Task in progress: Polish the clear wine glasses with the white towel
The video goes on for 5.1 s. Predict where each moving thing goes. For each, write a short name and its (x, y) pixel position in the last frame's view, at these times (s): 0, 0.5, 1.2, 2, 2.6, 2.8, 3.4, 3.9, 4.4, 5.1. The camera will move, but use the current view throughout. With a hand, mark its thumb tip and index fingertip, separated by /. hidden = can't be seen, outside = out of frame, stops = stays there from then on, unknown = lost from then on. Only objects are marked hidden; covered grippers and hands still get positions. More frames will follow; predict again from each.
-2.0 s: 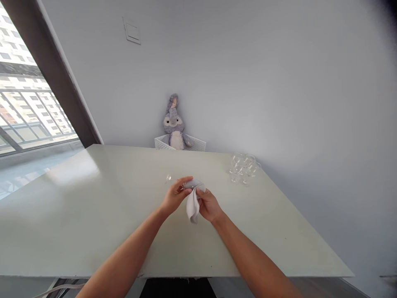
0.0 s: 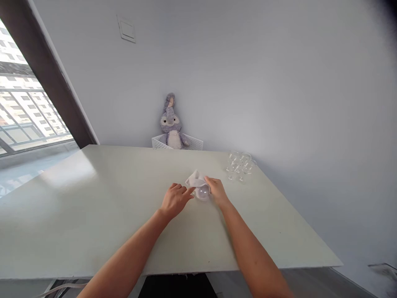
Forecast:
white towel: (198, 185) (193, 178) (184, 198) (188, 221) (188, 221) (188, 221) (188, 218) (196, 223) (227, 178) (204, 215)
clear wine glass: (200, 191) (190, 183) (174, 180) (191, 186) (242, 181) (245, 181) (244, 177) stops
left hand: (192, 194)/(194, 188) (186, 191)/(188, 177) (178, 180)/(170, 173) (190, 192)/(184, 174) (192, 196)/(192, 186) (192, 196)/(193, 190) (187, 200)/(194, 198) (197, 200)/(197, 189) (193, 179)/(192, 169) (170, 191)/(167, 184)
right hand: (203, 177)/(200, 184) (190, 187)/(187, 186) (185, 189)/(183, 192) (185, 194)/(186, 186) (234, 182)/(236, 180) (240, 183)/(241, 182) (240, 195)/(238, 195) (205, 207)/(201, 196) (232, 186)/(229, 170) (270, 172)/(258, 169)

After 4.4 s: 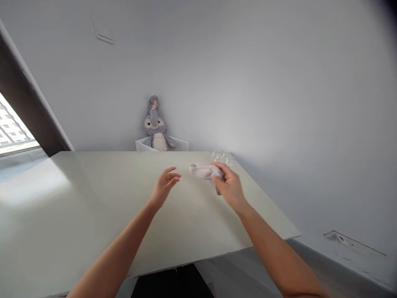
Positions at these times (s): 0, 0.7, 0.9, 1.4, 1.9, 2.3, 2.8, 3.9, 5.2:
white towel: (208, 174) (191, 211) (191, 211) (198, 222) (193, 219) stops
clear wine glass: (214, 166) (214, 166) (214, 166) (214, 166) (214, 166) (210, 166) (195, 167) (115, 159) (111, 164)
clear wine glass: (215, 157) (215, 157) (215, 157) (215, 157) (215, 157) (215, 157) (215, 157) (215, 157) (150, 170)
left hand: (177, 178)/(177, 169) (156, 192)/(153, 186) (168, 201)/(171, 193) (181, 225)/(187, 221) (191, 186)/(193, 184) (213, 172)/(208, 165) (197, 171)/(194, 169) (134, 162)/(133, 161) (153, 174)/(152, 175)
right hand: (212, 180)/(209, 167) (247, 166)/(237, 165) (240, 163)/(230, 161) (232, 162)/(223, 161) (239, 171)/(237, 176) (198, 228)/(200, 230) (185, 220)/(190, 222) (184, 218)/(191, 220) (185, 216)/(193, 220)

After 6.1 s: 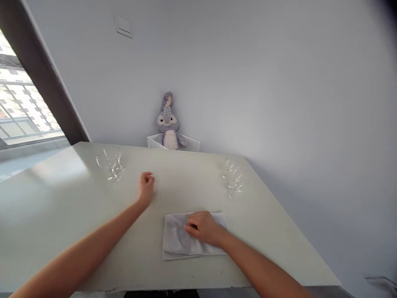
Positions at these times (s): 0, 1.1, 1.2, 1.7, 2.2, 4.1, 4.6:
clear wine glass: (234, 185) (196, 179) (176, 177) (104, 179) (101, 178) stops
left hand: (154, 178)/(153, 174) (203, 186)/(198, 177) (183, 182)/(179, 175) (118, 180)/(107, 176) (161, 189)/(159, 185) (168, 161)/(167, 160) (227, 172)/(218, 160)

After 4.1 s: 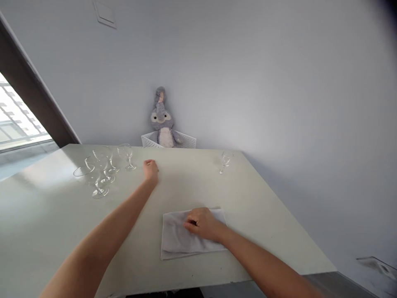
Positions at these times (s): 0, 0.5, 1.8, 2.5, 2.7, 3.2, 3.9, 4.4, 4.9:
white towel: (189, 234) (189, 234) (189, 234) (175, 218) (172, 187) (221, 163) (216, 184) (181, 207) (182, 209)
clear wine glass: (225, 162) (224, 160) (118, 167) (115, 169) stops
left hand: (162, 160)/(162, 159) (223, 168)/(214, 156) (131, 174)/(128, 168) (147, 191)/(136, 181) (148, 193)/(138, 183) (150, 194)/(143, 184) (141, 187)/(138, 183) (137, 167)/(127, 167) (126, 176)/(114, 177)
right hand: (184, 224)/(190, 228) (187, 223)/(193, 229) (185, 223)/(193, 229) (175, 232)/(163, 223) (168, 196)/(161, 190) (213, 162)/(212, 159) (209, 188)/(206, 183) (176, 209)/(169, 205) (177, 211)/(171, 206)

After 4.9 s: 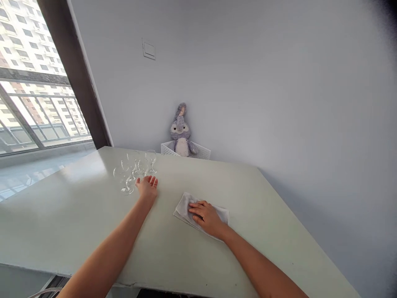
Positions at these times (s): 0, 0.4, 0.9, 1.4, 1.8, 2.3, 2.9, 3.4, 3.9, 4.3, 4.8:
white towel: (198, 215) (200, 214) (215, 203) (197, 222) (214, 230) (214, 227) (204, 235) (198, 233) (209, 228) (218, 199) (221, 217)
clear wine glass: (143, 170) (144, 169) (186, 188) (191, 193) (199, 195) (198, 198) (200, 200) (199, 199) (202, 201) (192, 185) (207, 205)
left hand: (150, 177)/(140, 177) (139, 169)/(145, 168) (182, 182)/(186, 180) (196, 196)/(193, 187) (199, 204)/(201, 189) (200, 204)/(203, 189) (200, 201)/(203, 193) (198, 199)/(202, 191) (191, 202)/(194, 199) (184, 194)/(183, 198) (199, 209)/(201, 208)
right hand: (194, 216)/(187, 211) (190, 224)/(187, 213) (221, 191)/(216, 193) (190, 216)/(189, 205) (210, 198)/(200, 203) (207, 201)/(199, 203) (204, 205)/(198, 206) (201, 208)/(197, 207) (206, 203)/(203, 205) (219, 194)/(219, 184) (215, 193)/(214, 204)

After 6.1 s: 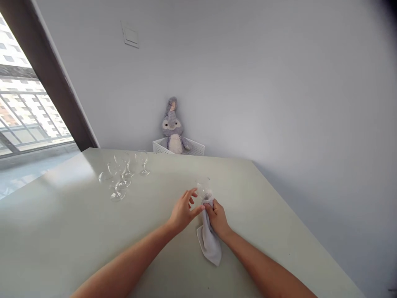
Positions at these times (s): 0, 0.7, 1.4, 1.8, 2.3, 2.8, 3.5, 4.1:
white towel: (209, 234) (199, 220) (182, 250) (182, 250) (182, 250) (182, 250) (224, 160) (215, 184)
clear wine glass: (142, 164) (142, 164) (142, 164) (142, 164) (142, 164) (141, 162) (178, 157) (182, 161)
clear wine glass: (205, 191) (186, 191) (183, 192) (235, 171) (238, 170) (243, 168) stops
left hand: (202, 205)/(200, 192) (191, 201)/(187, 185) (192, 199)/(185, 184) (186, 192)/(182, 183) (165, 182)/(162, 180) (135, 163)/(141, 166) (175, 156)/(173, 151) (175, 157)/(176, 157)
right hand: (206, 202)/(204, 204) (210, 192)/(201, 195) (193, 200)/(193, 194) (231, 174)/(229, 176) unknown

